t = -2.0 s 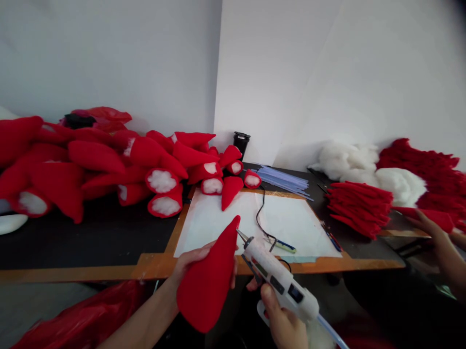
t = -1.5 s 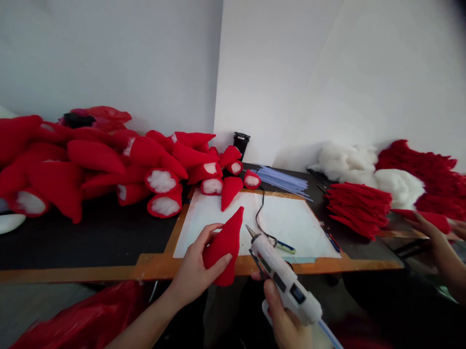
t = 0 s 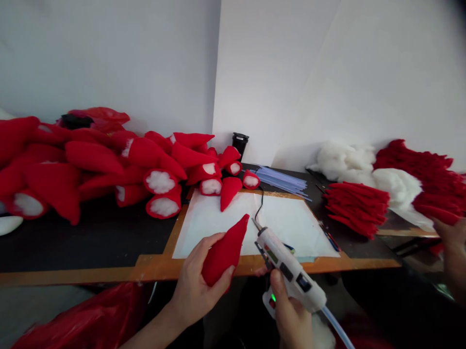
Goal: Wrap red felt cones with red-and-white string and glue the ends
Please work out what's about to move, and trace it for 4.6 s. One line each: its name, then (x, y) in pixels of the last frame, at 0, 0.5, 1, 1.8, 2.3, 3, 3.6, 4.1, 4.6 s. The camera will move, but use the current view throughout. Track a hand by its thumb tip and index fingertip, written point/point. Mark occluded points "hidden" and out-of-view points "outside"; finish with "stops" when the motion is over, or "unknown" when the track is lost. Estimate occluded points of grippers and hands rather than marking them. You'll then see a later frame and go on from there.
stuffed red felt cone: (224, 253) (217, 251) (214, 250) (221, 265) (220, 280) (223, 284) (223, 282) (223, 286) (221, 288)
white hot glue gun: (290, 269) (313, 243) (307, 244) stops
red-and-white twisted string: hidden outside outside outside outside (252, 262) (259, 267) (256, 266) (257, 260)
left hand: (227, 263)/(224, 237) (217, 252)/(213, 231) (211, 250)/(210, 231) (219, 258)/(221, 235) (229, 260)/(229, 238) (232, 265)/(230, 260) (234, 265)/(229, 256) (234, 271)/(241, 254) (229, 269)/(236, 254)
right hand: (273, 268)/(267, 269) (316, 239)/(315, 246) outside outside unknown

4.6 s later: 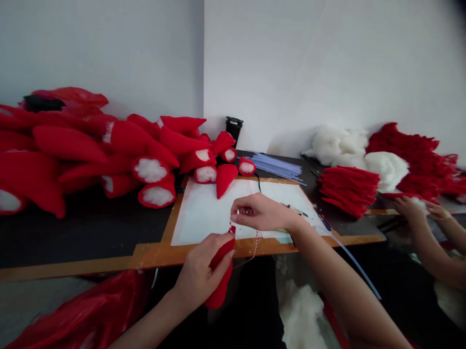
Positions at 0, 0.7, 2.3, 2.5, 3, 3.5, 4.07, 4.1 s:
stuffed red felt cone: (221, 269) (217, 287) (213, 263) (219, 262) (239, 254) (245, 270) (240, 271) (241, 272)
red-and-white twisted string: (256, 241) (232, 250) (205, 258) (215, 257) (231, 229) (241, 234) stops
left hand: (228, 252)/(234, 238) (220, 261)/(219, 243) (217, 243)/(201, 226) (221, 241)/(203, 227) (226, 236)/(229, 234) (232, 235)/(231, 242) (236, 237)/(240, 243) (237, 237)/(240, 243)
right hand: (232, 220)/(234, 223) (212, 234)/(213, 234) unknown

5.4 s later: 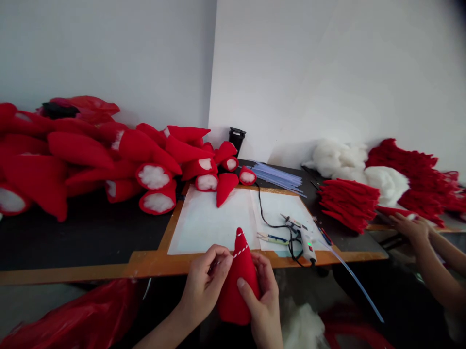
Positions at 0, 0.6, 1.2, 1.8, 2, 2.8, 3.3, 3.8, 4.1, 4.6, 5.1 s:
stuffed red felt cone: (238, 281) (237, 289) (239, 289) (243, 285) (240, 283) (242, 280) (239, 285) (242, 290) (246, 288) (264, 273) (271, 261)
red-and-white twisted string: (238, 252) (241, 259) (240, 264) (242, 263) (242, 265) (239, 265) (240, 261) (244, 269) (246, 269) (262, 258) (269, 258)
left hand: (228, 256)/(230, 264) (234, 261)/(232, 271) (233, 262)/(228, 278) (234, 263)/(232, 278) (235, 264)/(235, 277) (227, 266)/(225, 280) (231, 264)/(231, 276) (232, 266)/(231, 278) (233, 270)/(232, 281) (250, 262)/(247, 272) (257, 253)/(257, 258)
right hand: (242, 278)/(249, 256) (234, 291)/(241, 255) (241, 289)/(245, 260) (255, 280)/(252, 262) (254, 279)/(250, 264) (246, 276)/(252, 260) (254, 279)/(250, 261) (255, 279)/(250, 263) (257, 275)/(255, 258) (271, 270)/(269, 247) (270, 266)/(277, 243)

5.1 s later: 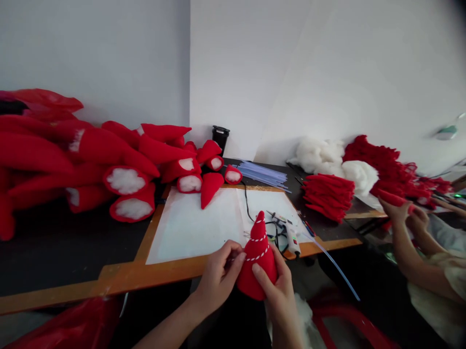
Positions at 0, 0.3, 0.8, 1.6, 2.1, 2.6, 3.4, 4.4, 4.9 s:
red-and-white twisted string: (255, 257) (254, 259) (254, 260) (254, 254) (252, 253) (252, 260) (257, 260) (253, 256) (248, 250)
left hand: (242, 253)/(243, 258) (241, 249)/(247, 245) (240, 247)/(242, 247) (241, 260)/(241, 267) (242, 256)/(244, 263) (239, 250)/(244, 245) (243, 258)/(244, 260) (235, 251)/(235, 259) (228, 255)/(230, 261)
right hand: (255, 265)/(263, 241) (251, 269)/(262, 242) (252, 270)/(263, 244) (256, 262)/(267, 241) (265, 262)/(259, 247) (252, 273)/(257, 245) (261, 273)/(261, 248) (265, 270)/(265, 246) (261, 265)/(264, 243)

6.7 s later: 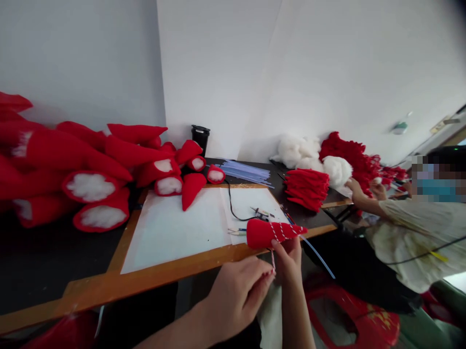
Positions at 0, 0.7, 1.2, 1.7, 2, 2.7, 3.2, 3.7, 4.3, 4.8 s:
stuffed red felt cone: (272, 233) (265, 254) (277, 220) (275, 234) (269, 246) (270, 262) (277, 260) (242, 242) (229, 244) (230, 245)
red-and-white twisted string: (273, 242) (261, 253) (278, 226) (269, 240) (261, 250) (265, 265) (272, 268) (241, 246) (229, 248) (229, 247)
left hand: (269, 277)/(272, 283) (240, 231)/(239, 243) (254, 271)/(257, 282) (249, 256)/(246, 268) (243, 238)/(241, 246) (249, 257)/(250, 259) (249, 283)/(260, 276) (230, 267)/(242, 255) (229, 268)/(225, 263) (236, 266)/(242, 264)
right hand: (273, 239)/(283, 227) (279, 256)/(274, 232) (288, 227)/(291, 219) (278, 237)/(290, 224) (279, 248)/(282, 229) (286, 250)/(269, 228) (277, 236)/(284, 223) (259, 237)/(253, 228) (236, 241)/(239, 225) (231, 235)/(236, 221)

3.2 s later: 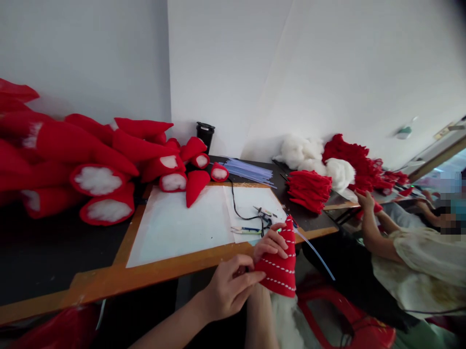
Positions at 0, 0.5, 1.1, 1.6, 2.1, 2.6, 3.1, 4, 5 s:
stuffed red felt cone: (280, 260) (245, 241) (233, 242) (234, 243) (233, 241) (234, 249) (234, 243) (227, 247) (226, 242)
red-and-white twisted string: (276, 268) (245, 245) (233, 246) (233, 245) (233, 242) (234, 252) (235, 249) (226, 250) (225, 243)
left hand: (253, 282)/(264, 275) (234, 265)/(247, 253) (233, 265)/(228, 261) (239, 264)/(245, 262) (236, 263)/(242, 256) (228, 278)/(240, 275) (252, 314)/(260, 313) (218, 254)/(223, 258) (220, 256)/(227, 247)
right hand: (280, 236)/(287, 223) (263, 236)/(256, 228) (240, 240)/(243, 224) (235, 233)/(239, 220) (245, 262)/(246, 242) (240, 220)/(237, 219) (246, 215)/(244, 216) (227, 217)/(228, 214) (273, 228)/(280, 223)

